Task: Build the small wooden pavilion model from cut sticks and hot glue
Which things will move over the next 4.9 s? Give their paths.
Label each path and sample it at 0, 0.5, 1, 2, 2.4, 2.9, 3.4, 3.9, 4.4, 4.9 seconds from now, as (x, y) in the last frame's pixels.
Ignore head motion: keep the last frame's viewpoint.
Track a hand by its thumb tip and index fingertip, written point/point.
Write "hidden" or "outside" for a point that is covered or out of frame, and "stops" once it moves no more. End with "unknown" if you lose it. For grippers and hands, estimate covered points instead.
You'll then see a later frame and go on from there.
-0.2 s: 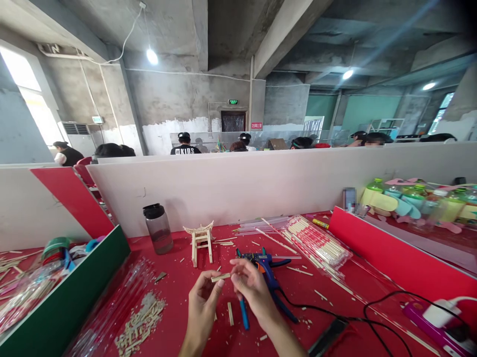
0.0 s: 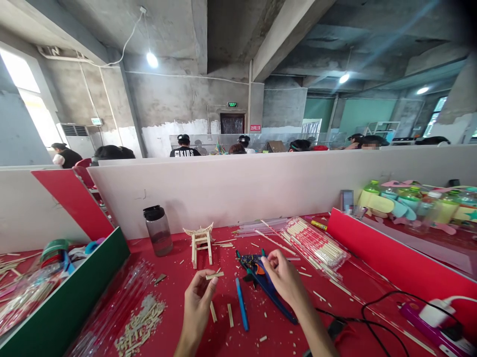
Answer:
blue hot glue gun: (262, 261) (267, 250) (273, 265) (259, 273) (260, 272) stops
right hand: (261, 259)/(267, 264) (270, 259)/(273, 272) (263, 266)/(257, 276) (251, 275)/(255, 296) (253, 272)/(257, 293) (252, 273)/(257, 295) (252, 273)/(258, 295) (252, 274)/(258, 296) (254, 275)/(256, 295) (255, 275)/(254, 294)

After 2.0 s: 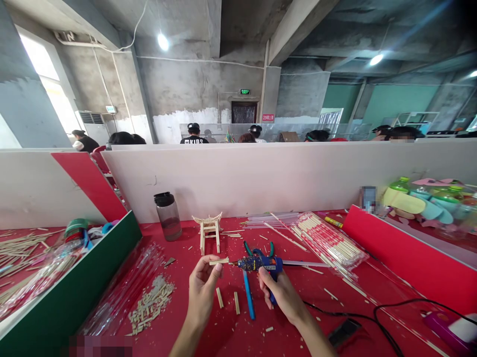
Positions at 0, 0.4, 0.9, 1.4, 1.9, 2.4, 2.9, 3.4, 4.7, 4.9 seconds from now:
short wooden stick piece: (219, 262) (222, 263) (221, 262) (220, 262) (220, 262) (221, 262) (222, 263) (224, 264) (227, 271) (226, 272)
left hand: (219, 264)/(219, 262) (221, 266)/(221, 263) (220, 265)/(220, 263) (219, 265)/(219, 263) (220, 265)/(220, 262) (220, 265)/(220, 262) (222, 266)/(222, 263) (223, 267)/(223, 264) (226, 276)/(230, 274) (225, 276)/(230, 273)
right hand: (261, 267)/(263, 287) (263, 265)/(265, 285) (262, 266)/(266, 287) (262, 266)/(267, 287) (262, 266)/(267, 288) (264, 267)/(265, 287) (265, 267)/(263, 285) (262, 266)/(261, 284) (257, 275)/(256, 281) (256, 275)/(254, 279)

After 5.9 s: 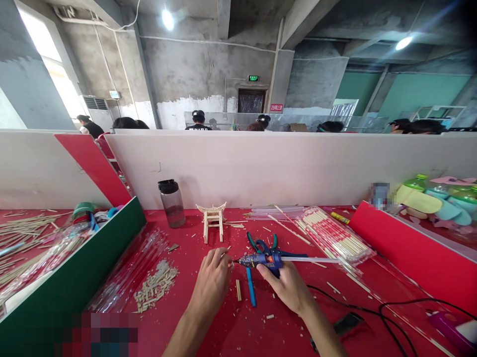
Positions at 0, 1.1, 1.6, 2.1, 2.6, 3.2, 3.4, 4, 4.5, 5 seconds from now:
short wooden stick piece: (230, 262) (228, 261) (228, 259) (221, 252) (211, 244) (202, 239) (193, 235) (210, 216) hidden hidden
blue hot glue gun: (268, 261) (269, 262) (283, 257) (288, 245) (281, 255) (283, 257) stops
left hand: (228, 264)/(233, 262) (227, 264)/(233, 262) (228, 262)/(231, 262) (222, 253)/(221, 253) (212, 247)/(211, 244) (203, 242)/(203, 240) (196, 238)/(195, 236) (207, 222)/(210, 221) (208, 228)/(211, 229) (208, 226)/(210, 225)
right hand: (259, 265)/(257, 271) (261, 267)/(264, 280) (276, 279)/(269, 275) (279, 257)/(287, 268) (274, 265)/(279, 271) (277, 266)/(288, 278) (278, 266)/(291, 280) (277, 247)/(284, 263) (224, 217)/(224, 218) (229, 219)/(229, 220)

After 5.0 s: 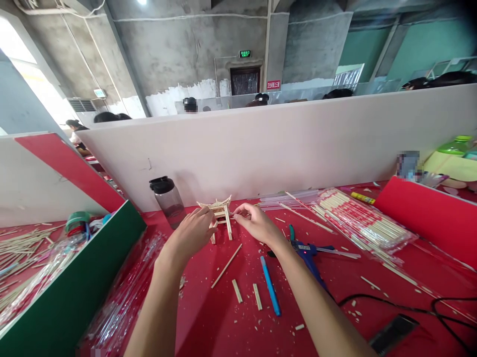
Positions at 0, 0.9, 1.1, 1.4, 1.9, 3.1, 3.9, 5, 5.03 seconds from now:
short wooden stick piece: hidden (221, 222) (222, 222) (223, 223) (220, 226) (223, 233) (223, 233) hidden hidden
left hand: (212, 226)/(214, 225) (214, 223)/(215, 223) (215, 223)/(215, 223) (217, 223)/(217, 221) (219, 228)/(220, 227) (221, 233)/(223, 233) (220, 232)/(223, 229) (223, 240)/(223, 235) (223, 239)/(223, 234)
right hand: (236, 216)/(235, 216) (239, 213)/(238, 215) (238, 213)/(238, 215) (238, 214)/(237, 217) (235, 220)/(233, 220) (229, 223)/(229, 219) stops

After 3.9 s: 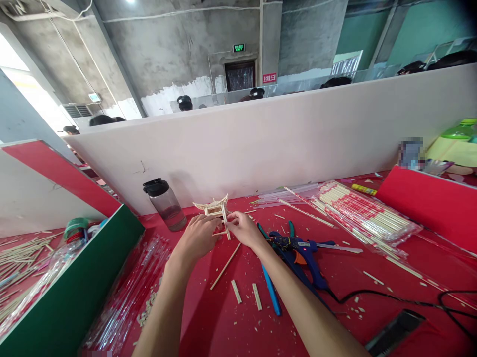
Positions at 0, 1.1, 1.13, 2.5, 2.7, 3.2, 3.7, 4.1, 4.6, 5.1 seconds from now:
left hand: (218, 233)/(220, 230) (221, 240)/(221, 235) (221, 240)/(221, 234) (200, 230)/(208, 226) (201, 228)/(206, 224) (206, 227)/(204, 228) stops
right hand: (226, 223)/(226, 219) (227, 223)/(226, 219) (227, 223)/(226, 219) (217, 239)/(219, 236) stops

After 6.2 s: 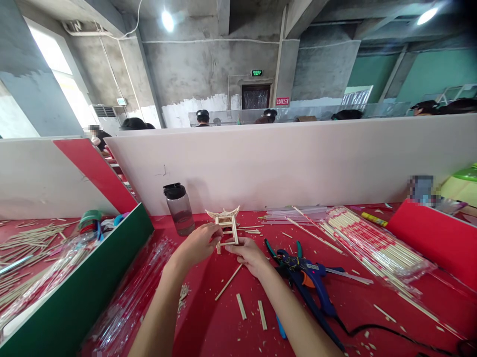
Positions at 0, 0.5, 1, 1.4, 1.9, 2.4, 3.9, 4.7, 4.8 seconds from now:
short wooden stick piece: (227, 243) (228, 243) (229, 243) (229, 244) (228, 244) (228, 244) (226, 244) (228, 260) (227, 261)
wooden pavilion model: (226, 227) (226, 226) (225, 226) (225, 227) (226, 227) (226, 227) (225, 228) (228, 236) (227, 237)
left hand: (218, 236)/(222, 241) (223, 246)/(229, 244) (224, 244)/(228, 245) (224, 244)/(228, 243) (206, 242)/(220, 237) (214, 242)/(223, 240) (217, 231)/(216, 232) (214, 247)/(219, 245) (210, 251)/(217, 248)
right hand: (225, 248)/(227, 243) (225, 250)/(226, 243) (228, 254)/(228, 244) (236, 255)/(230, 239) (236, 255)/(229, 239) (236, 254)/(230, 238) (241, 241)/(232, 224) (220, 240)/(215, 241) (221, 240)/(215, 241)

